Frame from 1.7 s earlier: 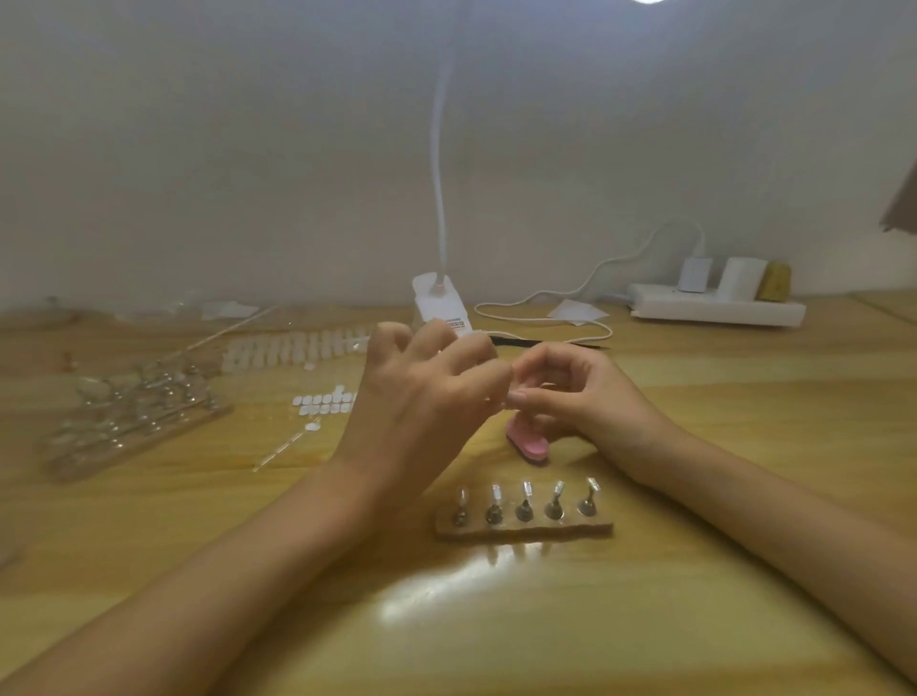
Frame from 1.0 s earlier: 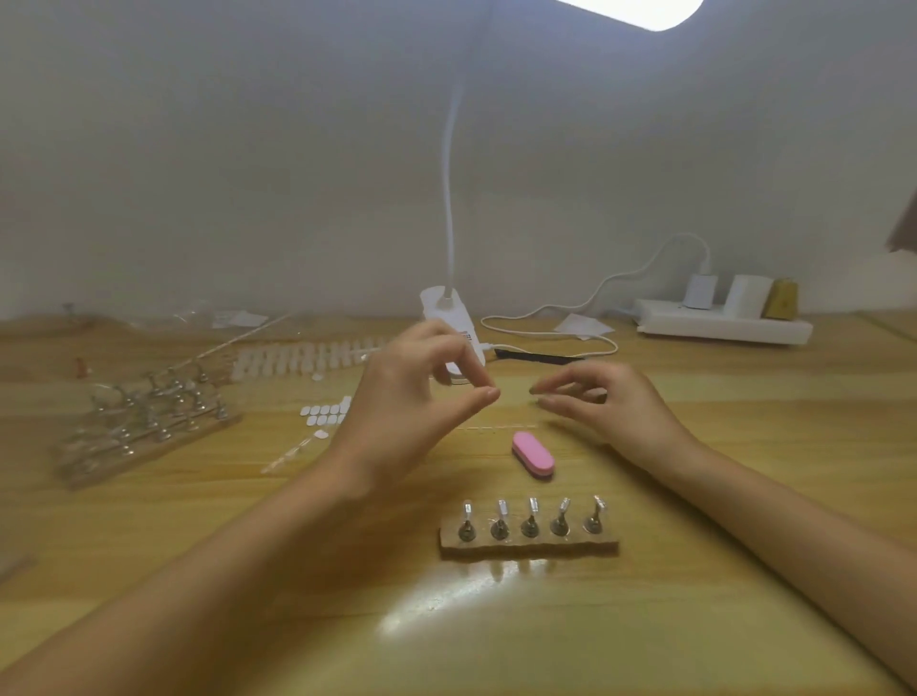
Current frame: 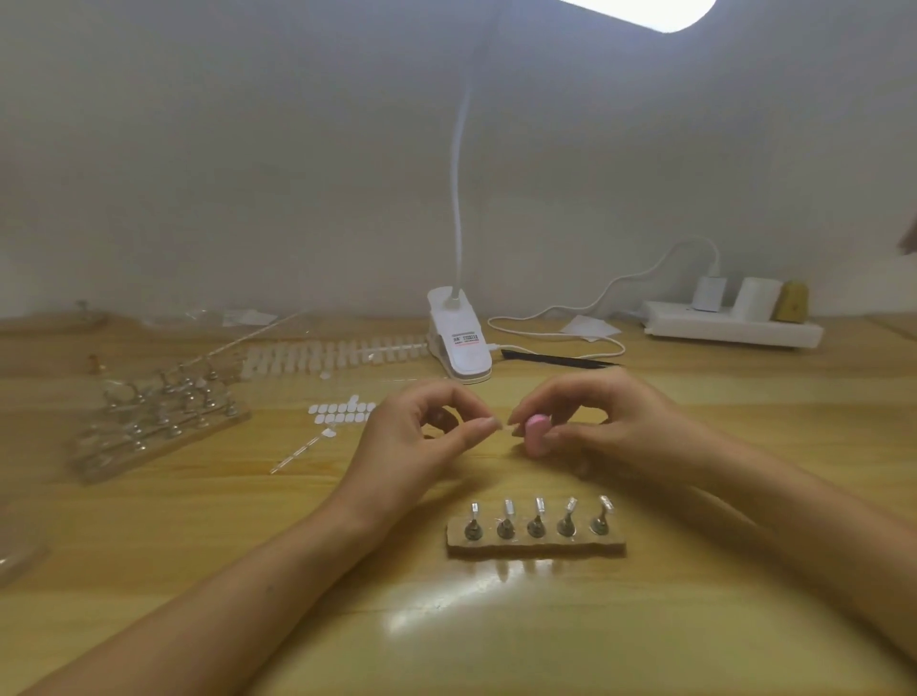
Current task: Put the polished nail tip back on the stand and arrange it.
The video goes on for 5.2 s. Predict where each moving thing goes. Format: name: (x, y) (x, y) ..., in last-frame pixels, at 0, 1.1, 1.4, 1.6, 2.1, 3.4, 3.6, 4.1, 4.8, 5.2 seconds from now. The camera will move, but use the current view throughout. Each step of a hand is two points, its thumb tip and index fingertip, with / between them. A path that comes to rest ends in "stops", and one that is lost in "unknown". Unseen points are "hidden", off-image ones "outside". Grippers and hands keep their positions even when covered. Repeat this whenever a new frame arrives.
pink oval nail buffer: (537, 435) (535, 407) (519, 443) (524, 426) (511, 448) (523, 410) (519, 416) (518, 420) (512, 436) (521, 422)
right hand: (531, 434)/(511, 418) (531, 385)/(525, 399) (515, 407)/(515, 417) (518, 397)/(519, 411) (507, 423)/(511, 428) (522, 401)/(520, 402) (518, 407)/(518, 405) (517, 413)/(514, 407) (518, 413)/(522, 411) (521, 406)/(526, 407)

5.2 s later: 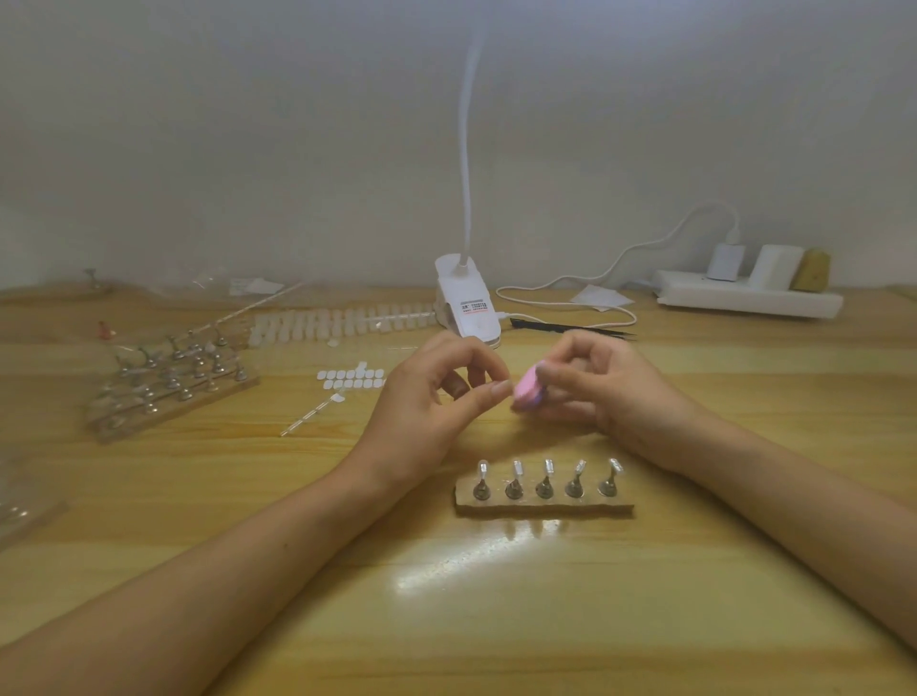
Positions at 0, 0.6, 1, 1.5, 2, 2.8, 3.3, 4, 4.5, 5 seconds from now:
pink oval nail buffer: (530, 386) (552, 433) (552, 433) (552, 433) (552, 433) (552, 433) (552, 433) (552, 433) (545, 404) (562, 387)
clear artificial nail tip: (513, 385) (529, 395) (551, 348) (570, 467) (578, 470) stops
clear artificial nail tip: hidden hidden hidden hidden hidden (540, 385) (533, 368) (549, 324) (552, 384) (541, 372)
left hand: (510, 387)/(506, 391) (531, 391)/(521, 397) (554, 341)/(550, 358) (554, 538)/(564, 443) (517, 364)/(513, 376) (540, 374)/(534, 374) (537, 357)/(528, 360) (549, 328)/(538, 332) (559, 377)/(546, 382) (540, 373)/(533, 373)
right hand: (531, 370)/(536, 372) (542, 389)/(534, 366) (557, 395)/(568, 372) (553, 481)/(577, 468) (603, 360)/(590, 365) (554, 403)/(542, 395) (552, 395)/(533, 379) (560, 404)/(540, 378) (558, 411)/(565, 402) (569, 393)/(577, 388)

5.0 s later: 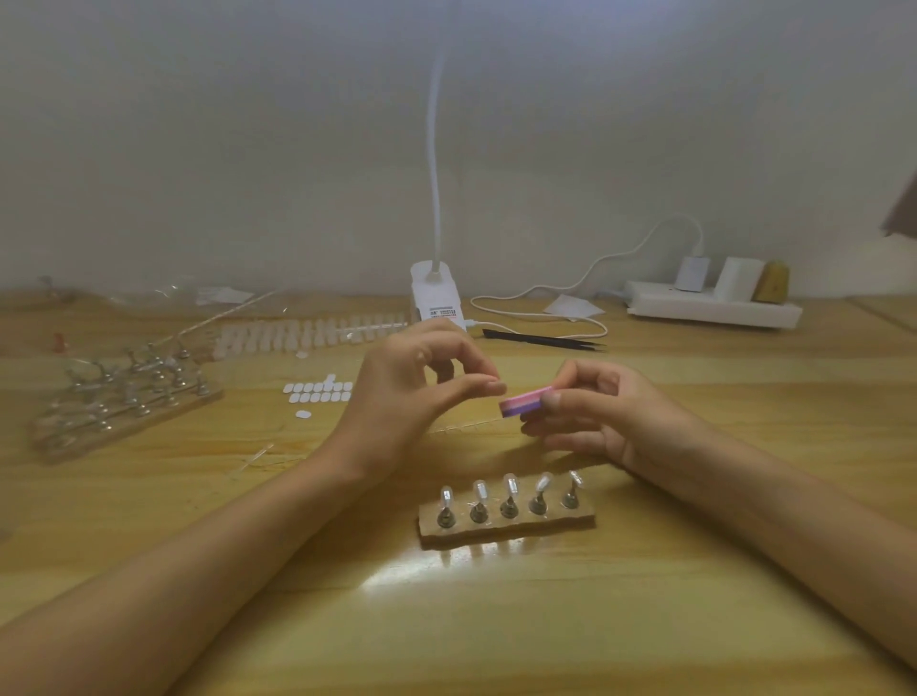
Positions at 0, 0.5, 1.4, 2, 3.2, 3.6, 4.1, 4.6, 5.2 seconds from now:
pink oval nail buffer: (527, 402) (544, 387) (542, 431) (542, 431) (542, 431) (542, 431) (542, 431) (542, 431) hidden
wooden five-peg nail stand: (509, 519) (509, 519) (526, 510) (545, 493) (519, 499) (522, 500) (612, 505) (848, 413) outside
clear artificial nail tip: (543, 485) (543, 485) hidden hidden (553, 481) (557, 476) (648, 473) hidden hidden
clear artificial nail tip: (506, 387) (508, 398) (576, 472) (576, 482) (590, 481) (593, 476) (685, 469) hidden hidden
left hand: (505, 388)/(498, 388) (516, 397)/(505, 397) (599, 517)/(588, 378) (597, 481)/(585, 381) (485, 520)/(515, 417) (488, 514)/(516, 419) (553, 467)/(565, 398) (615, 399)/(605, 392) (675, 414)/(665, 418)
right hand: (534, 408)/(543, 402) (550, 395)/(557, 392) (588, 482)/(563, 456) (586, 493)/(569, 477) (581, 505)/(556, 396) (584, 507)/(564, 402) (659, 495)/(600, 407) (887, 454)/(867, 369) outside

